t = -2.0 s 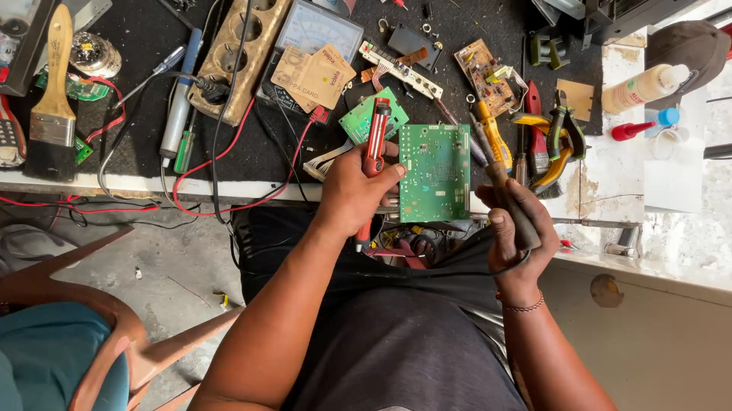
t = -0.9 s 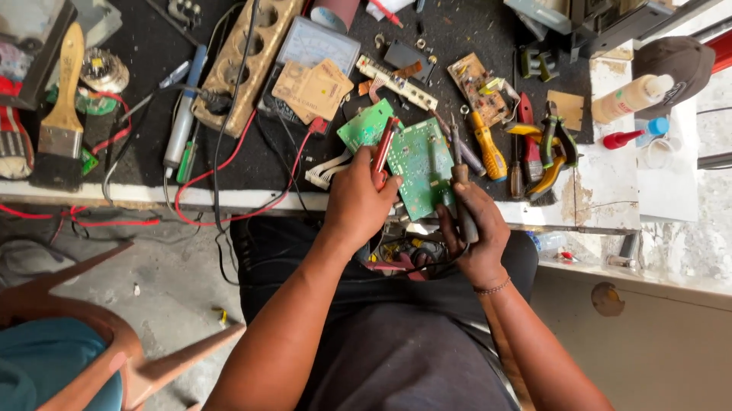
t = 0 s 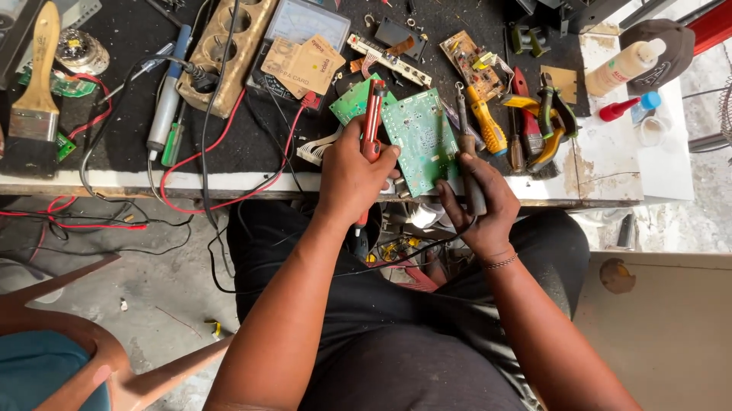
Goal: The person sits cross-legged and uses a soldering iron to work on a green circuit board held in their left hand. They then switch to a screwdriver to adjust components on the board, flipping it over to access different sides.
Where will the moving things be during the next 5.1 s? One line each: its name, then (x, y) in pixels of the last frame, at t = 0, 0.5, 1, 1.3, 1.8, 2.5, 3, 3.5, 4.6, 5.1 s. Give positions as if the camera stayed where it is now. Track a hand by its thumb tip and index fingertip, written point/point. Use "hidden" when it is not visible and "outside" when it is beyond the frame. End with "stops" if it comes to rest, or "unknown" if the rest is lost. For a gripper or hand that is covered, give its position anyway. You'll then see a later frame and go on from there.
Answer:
soldering iron: (468, 151) (473, 151) (477, 140) (467, 147) (458, 153) (461, 146) (463, 147) (471, 147) (476, 135) (473, 138)
red desoldering pump: (369, 153) (371, 152) (369, 152) (370, 152) (371, 152) (370, 160) (356, 136) (362, 200) (374, 174) (377, 173)
left hand: (393, 151)/(378, 126) (397, 154)/(377, 126) (395, 154)/(378, 124) (395, 152)/(376, 122) (398, 157)/(375, 112) (393, 156)/(381, 133) (379, 138)/(354, 88) (392, 201)/(380, 181) (391, 178)/(386, 160) (390, 181)/(385, 164)
right hand: (441, 185)/(467, 158) (441, 186)/(472, 156) (470, 169)/(486, 136) (481, 170)/(478, 139) (483, 167)/(474, 143) (482, 165)/(475, 138) (485, 165)/(477, 141) (488, 164)/(486, 138) (461, 164)/(486, 134) (467, 166)/(487, 141)

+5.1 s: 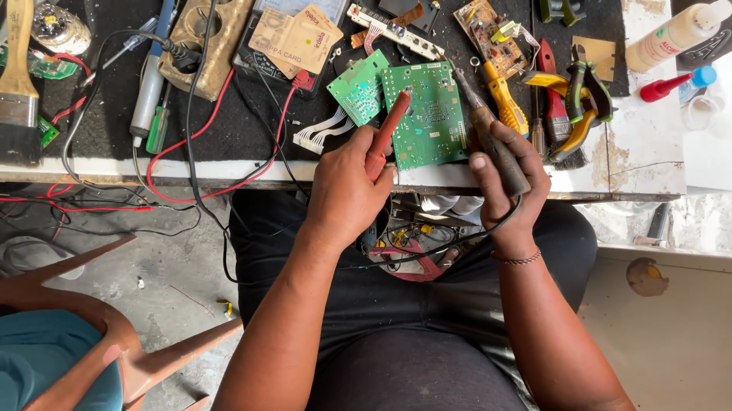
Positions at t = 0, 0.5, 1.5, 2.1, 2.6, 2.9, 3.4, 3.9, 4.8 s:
soldering iron: (485, 123) (489, 193) (467, 213) (452, 224) stops
right hand: (477, 156)/(501, 127) (513, 220)/(505, 185) (488, 236)/(480, 201) (453, 252)/(461, 217) (457, 248)/(462, 217) (454, 254)/(461, 218) (450, 258)/(452, 222) (452, 258)/(453, 224) (455, 251)/(453, 219)

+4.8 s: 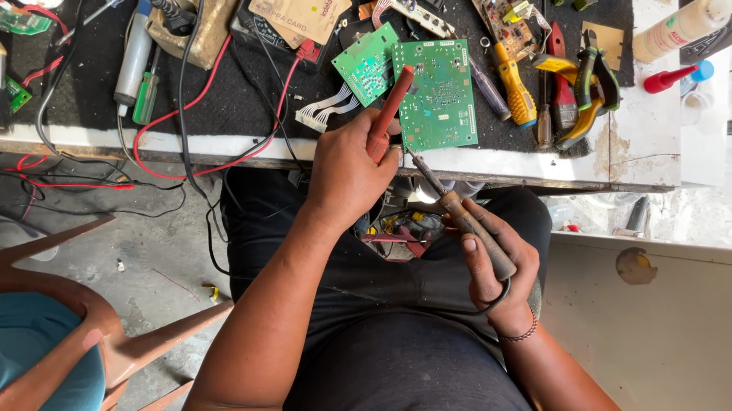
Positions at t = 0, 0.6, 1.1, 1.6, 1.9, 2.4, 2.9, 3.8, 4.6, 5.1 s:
large green circuit board: (435, 94) (436, 94) (438, 96) (437, 95) (434, 96) (435, 95) (433, 96) (412, 84) stops
soldering iron: (456, 209) (460, 209) (460, 208) (459, 207) (460, 206) (496, 204) (503, 205) (506, 202) (479, 208) (472, 213)
red desoldering pump: (377, 142) (377, 143) (377, 141) (374, 137) (372, 139) (383, 149) (392, 156) (389, 157) (384, 162) (383, 159)
left hand: (394, 150)/(397, 125) (391, 150)/(397, 120) (390, 152)/(391, 121) (399, 150)/(392, 122) (395, 154)/(393, 125) (400, 153)/(397, 125) (406, 160)/(405, 133) (414, 158)/(394, 144) (406, 162)/(393, 149) (406, 162)/(392, 149)
right hand: (464, 236)/(462, 202) (469, 238)/(477, 201) (462, 240)/(472, 209) (467, 241)/(474, 211) (468, 238)/(477, 206) (512, 238)/(516, 204) (519, 239)/(524, 208) (523, 237)/(527, 201) (502, 235)/(497, 202) (478, 241)/(489, 208)

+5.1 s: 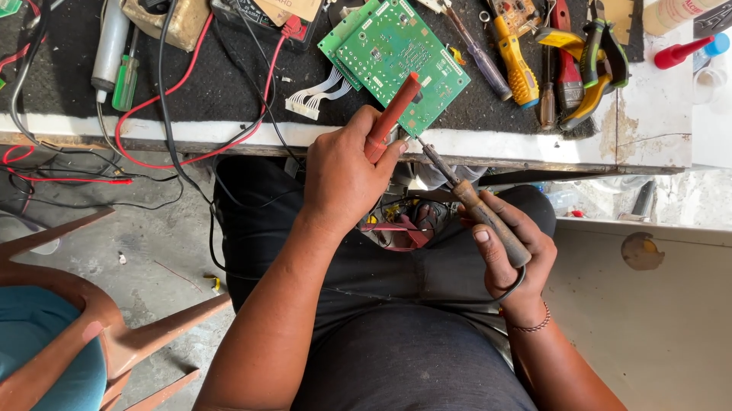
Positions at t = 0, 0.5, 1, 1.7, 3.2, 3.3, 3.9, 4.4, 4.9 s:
soldering iron: (470, 199) (474, 194) (475, 192) (470, 195) (467, 197) (467, 196) (467, 198) (487, 189) (487, 187)
right hand: (476, 228)/(488, 193) (477, 221)/(487, 189) (476, 220)/(487, 188) (468, 227)/(482, 195) (467, 231)/(485, 202) (469, 231)/(486, 202) (469, 233)/(490, 203) (513, 214)/(507, 187) (526, 208)/(506, 185)

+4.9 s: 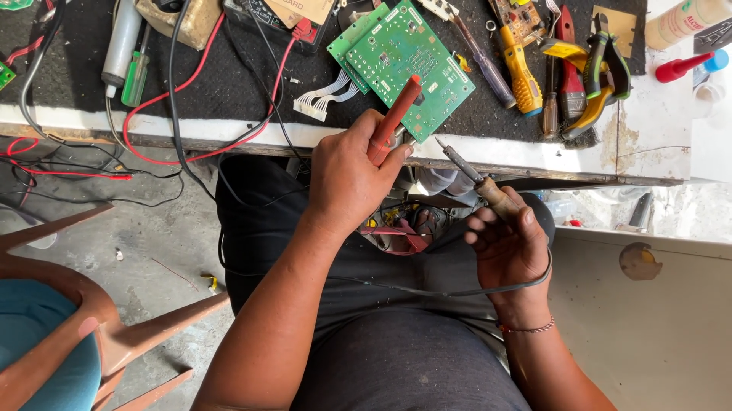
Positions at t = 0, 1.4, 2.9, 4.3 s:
soldering iron: (489, 193) (475, 176) (486, 181) (484, 197)
red desoldering pump: (379, 147) (370, 133) stops
left hand: (405, 148)/(386, 140) (389, 131)/(385, 128) stops
right hand: (527, 215)/(508, 191) (488, 206)/(496, 171) (495, 212)/(508, 180) (482, 230)/(499, 199)

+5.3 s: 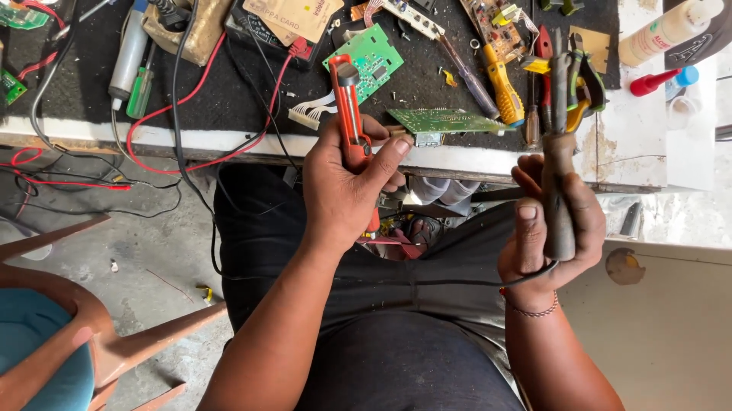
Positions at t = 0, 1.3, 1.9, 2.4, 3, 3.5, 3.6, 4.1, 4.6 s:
large green circuit board: (446, 121) (449, 100) (450, 98) (425, 137) (432, 111) (428, 98) stops
soldering iron: (558, 148) (558, 36) (559, 33) (467, 154) (485, 130) (482, 115) (479, 112) (381, 105) outside
red desoldering pump: (357, 152) (364, 126) (363, 119) (344, 167) (349, 153) (358, 154) (369, 163) (323, 197) outside
left hand: (403, 141)/(381, 136) (408, 98)/(391, 106) (411, 98)/(389, 99) (380, 167)/(373, 148) (379, 148)/(369, 140) (386, 142)/(370, 121) (404, 155)/(388, 151) (400, 223)/(357, 141) outside
right hand: (532, 212)/(575, 182) (502, 82)/(535, 64) (499, 81)/(535, 62) (432, 195)/(449, 179) (446, 173)/(473, 149) (454, 155)/(470, 125) (454, 160)/(468, 125) (364, 209)/(387, 128) (334, 175)/(352, 67)

